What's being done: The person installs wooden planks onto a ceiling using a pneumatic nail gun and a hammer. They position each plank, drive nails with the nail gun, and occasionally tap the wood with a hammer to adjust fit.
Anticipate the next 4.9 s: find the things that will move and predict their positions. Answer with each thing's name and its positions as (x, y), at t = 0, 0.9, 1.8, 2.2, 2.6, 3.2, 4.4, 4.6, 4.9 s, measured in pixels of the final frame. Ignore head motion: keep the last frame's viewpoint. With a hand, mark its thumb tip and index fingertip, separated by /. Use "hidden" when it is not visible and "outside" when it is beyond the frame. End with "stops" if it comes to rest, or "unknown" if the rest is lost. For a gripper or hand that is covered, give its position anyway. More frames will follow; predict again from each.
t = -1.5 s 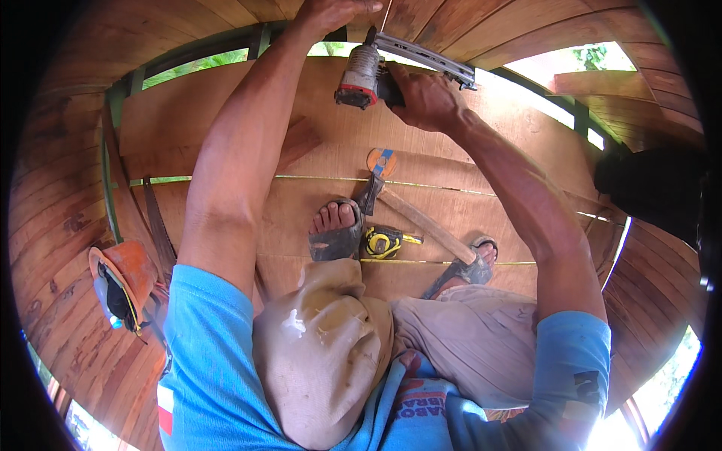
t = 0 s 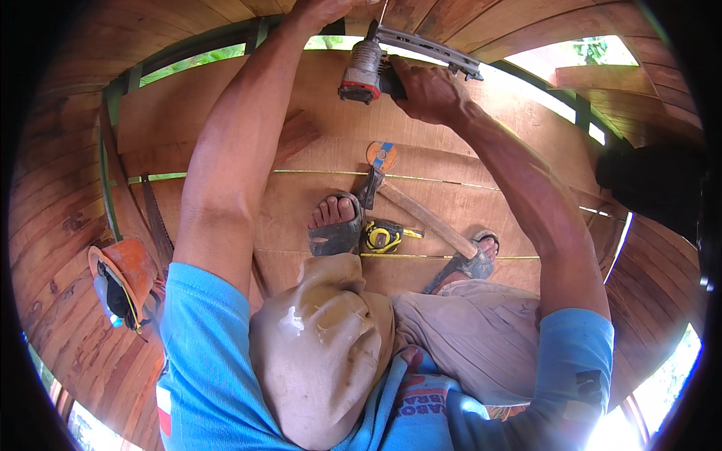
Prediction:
pneumatic nail gun: (379, 68) (381, 67) (384, 67) (385, 83) (391, 100) (406, 48) (398, 26) stops
right hand: (399, 94)/(398, 63) (399, 93)/(399, 65) (406, 92)/(405, 71) (400, 109)/(395, 80) (403, 134)/(400, 94) (426, 101)/(429, 23) (419, 76)/(421, 7) stops

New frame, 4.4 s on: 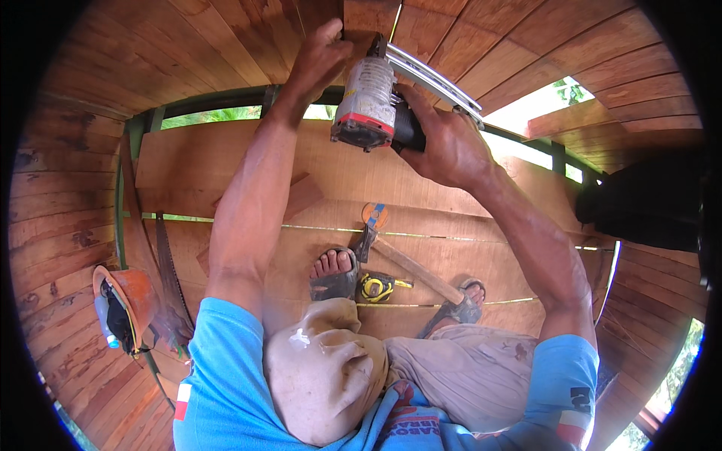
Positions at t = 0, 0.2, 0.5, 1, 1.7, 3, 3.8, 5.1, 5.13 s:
pneumatic nail gun: (386, 104) (386, 104) (385, 106) (388, 104) (422, 202) (425, 207) (424, 209) (428, 198) (428, 195)
left hand: (350, 46)/(350, 41) (349, 46)/(341, 44) (346, 46)/(339, 44) (339, 43)/(326, 41) (373, 33)/(354, 35) outside/(328, 22) (354, 2)/(344, 0) (374, 54)/(345, 52) (372, 52)/(346, 50)
right hand: (403, 145)/(403, 87) (404, 147)/(403, 86) (401, 147)/(401, 88) (404, 143)/(409, 104) (434, 233)/(427, 193) (430, 239)/(428, 201) (429, 242)/(428, 205) (437, 231)/(433, 190) (436, 227)/(433, 186)

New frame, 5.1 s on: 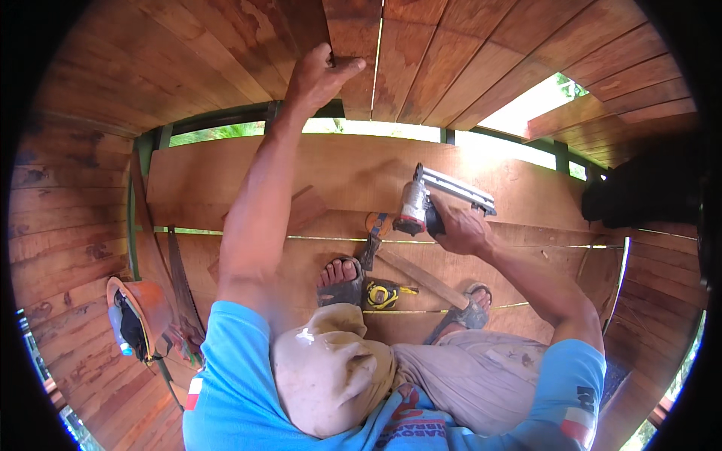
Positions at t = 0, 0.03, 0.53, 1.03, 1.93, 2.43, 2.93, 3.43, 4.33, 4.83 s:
pneumatic nail gun: (430, 202) (430, 198) (403, 156) (395, 115) (381, 103) (381, 104) (385, 106) (432, 200) (435, 216) (436, 216)
left hand: (366, 64)/(339, 64) (364, 62)/(340, 61) (370, 63)/(349, 53) (368, 63)/(344, 62) (360, 63)/(345, 61) (357, 60)/(344, 59) (362, 58)/(345, 58) (374, 61)/(337, 59) (311, 12)/(310, 11) (325, 86)/(321, 85)
right hand: (440, 233)/(435, 194) (439, 230)/(434, 189) (415, 189)/(414, 142) (412, 160)/(412, 95) (401, 144)/(397, 83) (405, 144)/(401, 90) (405, 149)/(409, 108) (438, 230)/(439, 188) (443, 252)/(440, 209) (451, 236)/(445, 215)

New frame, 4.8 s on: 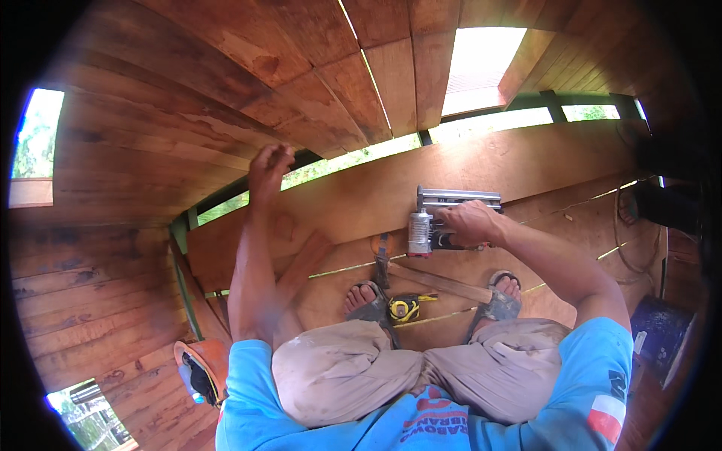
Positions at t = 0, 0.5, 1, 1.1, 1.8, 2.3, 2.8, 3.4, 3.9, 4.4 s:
pneumatic nail gun: (435, 223) (432, 222) (429, 223) (428, 223) (451, 233) stops
short wooden plank: (298, 271) (288, 277) (282, 276) (281, 266) (370, 196) (548, 246) (614, 206) (527, 124) (607, 165) (675, 209)
left hand: (288, 149)/(288, 147) (311, 257)/(302, 243) (303, 247)/(298, 251) (293, 234)/(291, 238) (317, 115)/(317, 109) (377, 171)/(371, 187) (447, 199)/(456, 166) (337, 53)/(359, 52) (319, 98)/(341, 106) (397, 138)/(412, 148)
right hand: (456, 237)/(445, 218) (441, 241)/(426, 226) (440, 244)/(421, 229) (437, 243)/(419, 229) (422, 242)/(414, 229) (466, 227)/(451, 232) (485, 152)/(464, 171) (564, 114)/(532, 121) (561, 126)/(528, 128) (612, 152)/(563, 168)

